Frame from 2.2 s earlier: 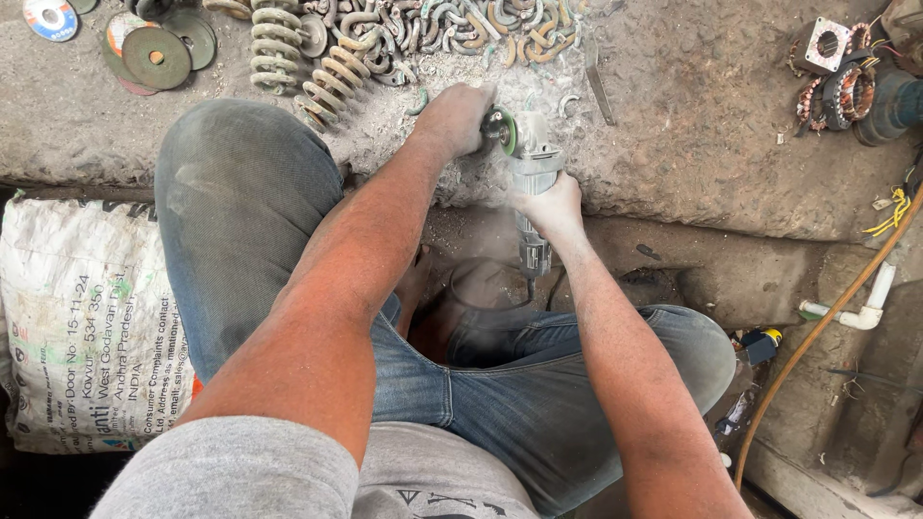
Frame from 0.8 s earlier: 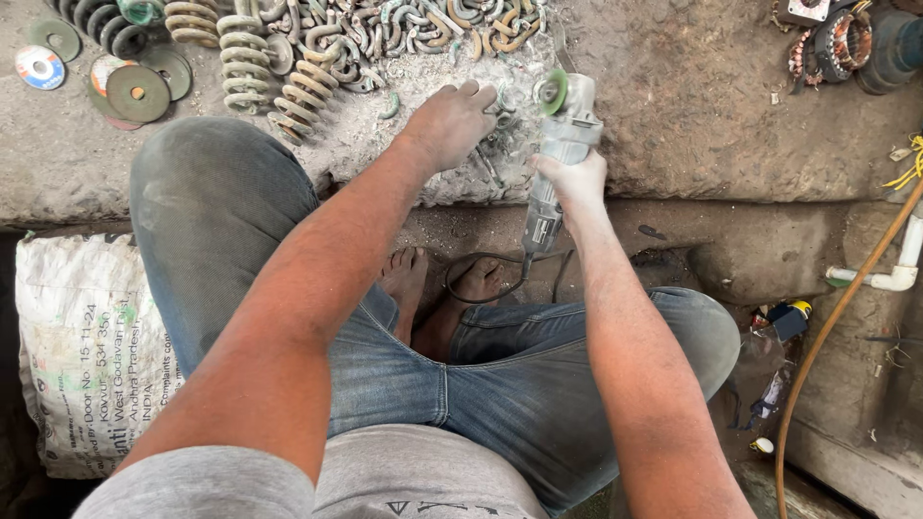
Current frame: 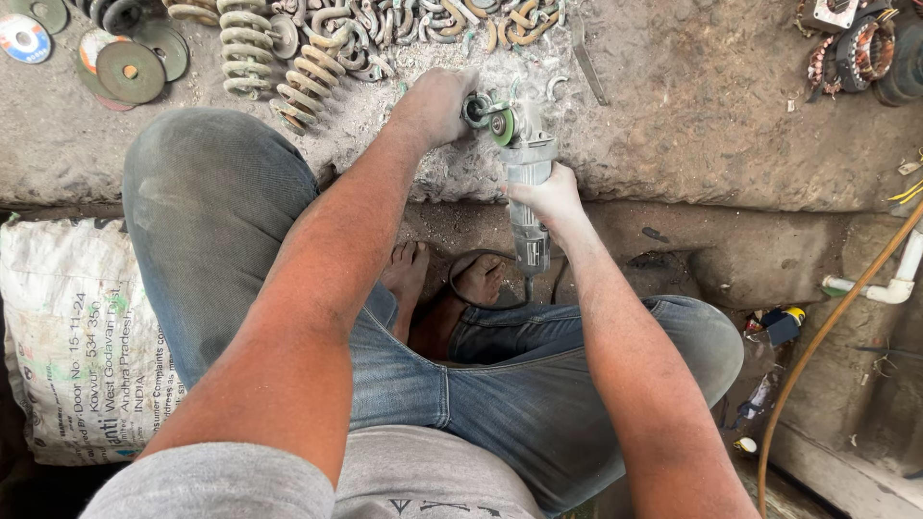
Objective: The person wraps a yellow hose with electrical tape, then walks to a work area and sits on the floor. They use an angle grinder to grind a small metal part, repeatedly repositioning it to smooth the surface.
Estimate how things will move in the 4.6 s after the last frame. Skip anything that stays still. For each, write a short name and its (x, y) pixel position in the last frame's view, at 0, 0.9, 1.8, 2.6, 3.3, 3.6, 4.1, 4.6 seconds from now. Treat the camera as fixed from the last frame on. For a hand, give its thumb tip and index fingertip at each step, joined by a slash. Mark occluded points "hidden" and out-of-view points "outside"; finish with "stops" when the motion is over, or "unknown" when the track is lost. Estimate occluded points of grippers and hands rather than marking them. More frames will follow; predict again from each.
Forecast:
angle grinder with green disc: (529, 176) (528, 176) (531, 168) (524, 164) (524, 164) (525, 165) (549, 153) (542, 156)
left hand: (467, 132)/(464, 105) (467, 146)/(469, 106) (465, 138)/(474, 94) (453, 122)/(455, 94) (456, 110)/(463, 101) (459, 113)/(464, 97) (467, 128)/(469, 101) (441, 113)/(454, 79)
right hand: (506, 189)/(514, 175) (506, 188)/(514, 175) (510, 183)/(520, 169) (501, 179)/(510, 161) (503, 178)/(511, 161) (505, 179)/(512, 165) (526, 165)/(535, 150) (517, 166)/(528, 150)

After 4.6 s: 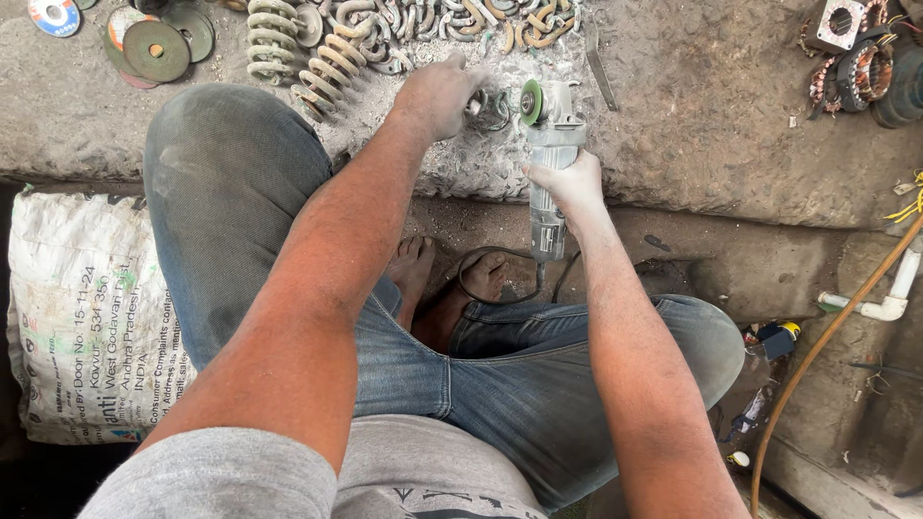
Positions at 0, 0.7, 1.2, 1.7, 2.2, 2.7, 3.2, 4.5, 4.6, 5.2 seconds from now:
angle grinder with green disc: (551, 161) (535, 171) (533, 174) (535, 171) (532, 172) (532, 173) (569, 150) (716, 128) (715, 120) (700, 113)
small greenish metal coil: (486, 107) (486, 107) (486, 105) (488, 103) (486, 102) (483, 103) (478, 50) hidden hidden hidden
left hand: (454, 116)/(469, 84) (466, 121)/(475, 95) (466, 112)/(478, 89) (465, 108)/(479, 89) (461, 111)/(477, 89) (471, 126)/(477, 95) (476, 81)/(472, 68) unknown
right hand: (526, 170)/(538, 155) (513, 185)/(525, 166) (512, 185)/(520, 171) (514, 186)/(521, 172) (515, 183)/(520, 170) (513, 186)/(521, 172) (543, 159)/(555, 143) (702, 111)/(709, 101) (697, 108)/(703, 99) (682, 101)/(692, 93)

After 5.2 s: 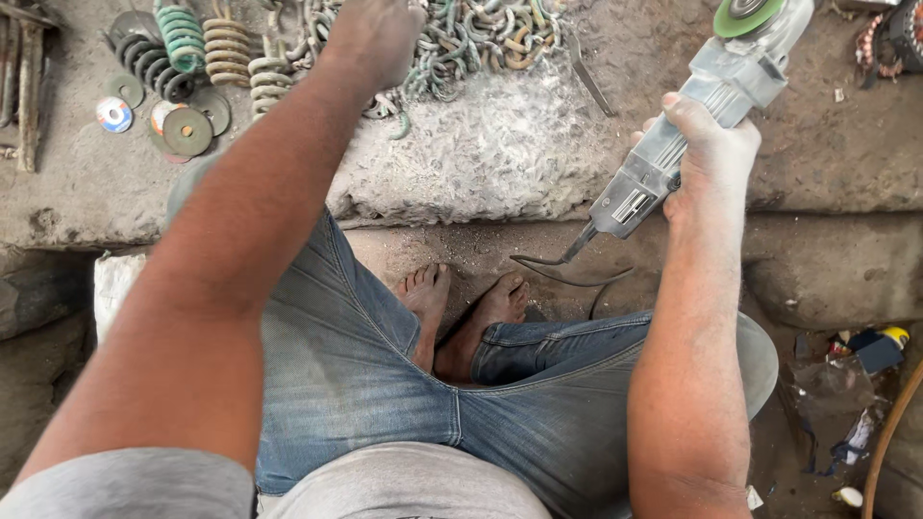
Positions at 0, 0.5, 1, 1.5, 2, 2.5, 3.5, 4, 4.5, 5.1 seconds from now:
angle grinder with green disc: (698, 110) (674, 107) (654, 162) (642, 153) (640, 160) (625, 173) (551, 190) (547, 187) (547, 189) (562, 188)
small metal coil with straight stem: hidden hidden (469, 86) (499, 108) (501, 108) (491, 114) (505, 127) stops
left hand: (393, 37)/(405, 40) (431, 55)/(426, 65) (469, 99)/(464, 105) (497, 133)/(485, 114) (489, 122)/(500, 104) (484, 132)/(485, 106) (495, 143)/(495, 118) (493, 127)/(498, 109) (497, 126)/(496, 117) (492, 133)/(491, 123)
right hand: (671, 101)/(689, 89) (641, 107)/(658, 91) (620, 162)/(635, 148) (611, 148)/(625, 142) (609, 154)/(622, 149) (598, 172)/(616, 163) (526, 203)/(543, 189) (525, 198)/(537, 189) (526, 200)/(536, 189) (540, 191)/(552, 183)

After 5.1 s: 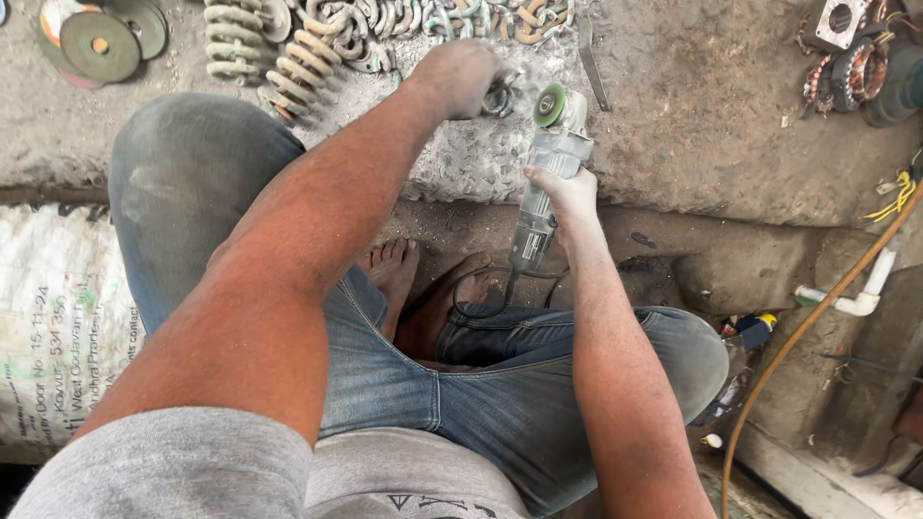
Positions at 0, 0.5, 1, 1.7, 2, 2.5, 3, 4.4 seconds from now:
angle grinder with green disc: (551, 170) (546, 170) (544, 172) (558, 172) (559, 171) (549, 173) (538, 181) (530, 184)
left hand: (482, 98)/(482, 87) (478, 105)/(492, 87) (490, 105)/(478, 97) (497, 96)/(488, 89) (504, 94)/(498, 90) (486, 88)/(491, 89) (479, 111)/(489, 103) (490, 125)/(488, 106)
right hand: (531, 171)/(539, 162) (524, 173)/(533, 163) (525, 171)/(533, 163) (538, 169)/(543, 163) (539, 167)/(544, 159) (529, 173)/(539, 163) (515, 182)/(524, 172) (507, 187)/(516, 175)

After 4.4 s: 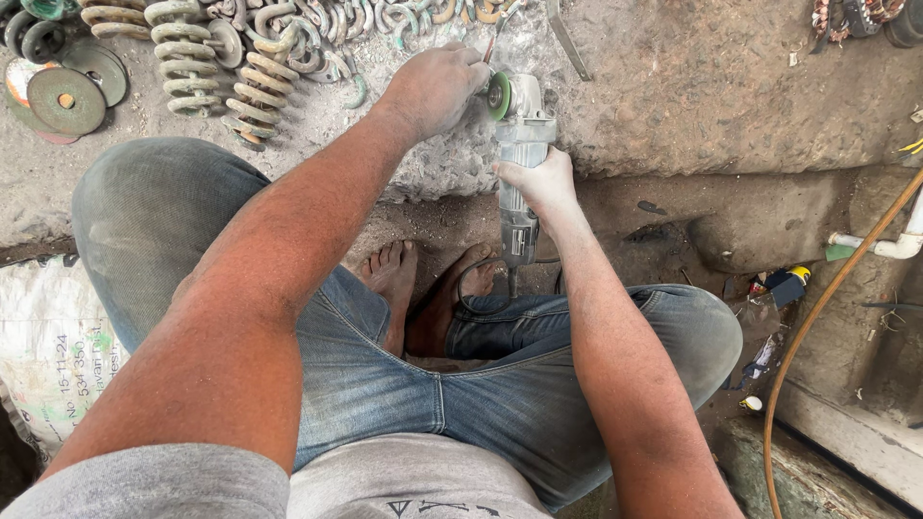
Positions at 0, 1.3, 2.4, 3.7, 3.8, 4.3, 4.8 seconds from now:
left hand: (473, 105)/(468, 86) (465, 100)/(466, 83) (462, 85)/(453, 84) (451, 80)/(459, 78) (452, 79)/(461, 75) (458, 85)/(458, 80) (466, 68)/(470, 49)

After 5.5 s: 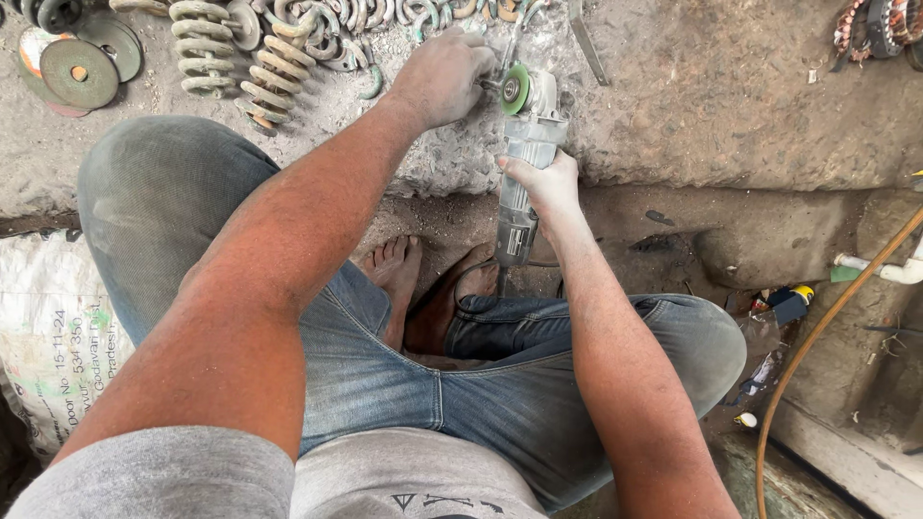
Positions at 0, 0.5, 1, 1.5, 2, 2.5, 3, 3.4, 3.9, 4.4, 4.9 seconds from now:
angle grinder with green disc: (529, 159) (531, 156) (529, 157) (528, 157) (528, 156) (528, 157) (527, 154) (526, 154) (556, 143) (562, 134) (548, 140)
small metal coil with straight stem: (495, 81) (499, 80) (491, 84) (489, 80) (491, 83) (492, 83) (490, 79) (489, 79) (506, 63) (499, 59) (463, 48)
left hand: (475, 85)/(474, 81) (466, 87)/(475, 70) (478, 95)/(475, 79) (471, 86)/(471, 91) (473, 102)/(484, 90) (473, 94)/(487, 79) (470, 91)/(487, 80) (477, 89)/(478, 80) (492, 40)/(496, 37) (487, 34)/(479, 37) (428, 51)/(432, 70)
right hand: (503, 161)/(513, 151) (508, 160)/(518, 150) (506, 162)/(516, 151) (503, 162)/(516, 151) (503, 163)/(516, 153) (504, 164)/(516, 151) (502, 162)/(514, 151) (503, 163)/(515, 151) (533, 142)/(543, 133) (540, 132)/(550, 121) (524, 142)/(535, 130)

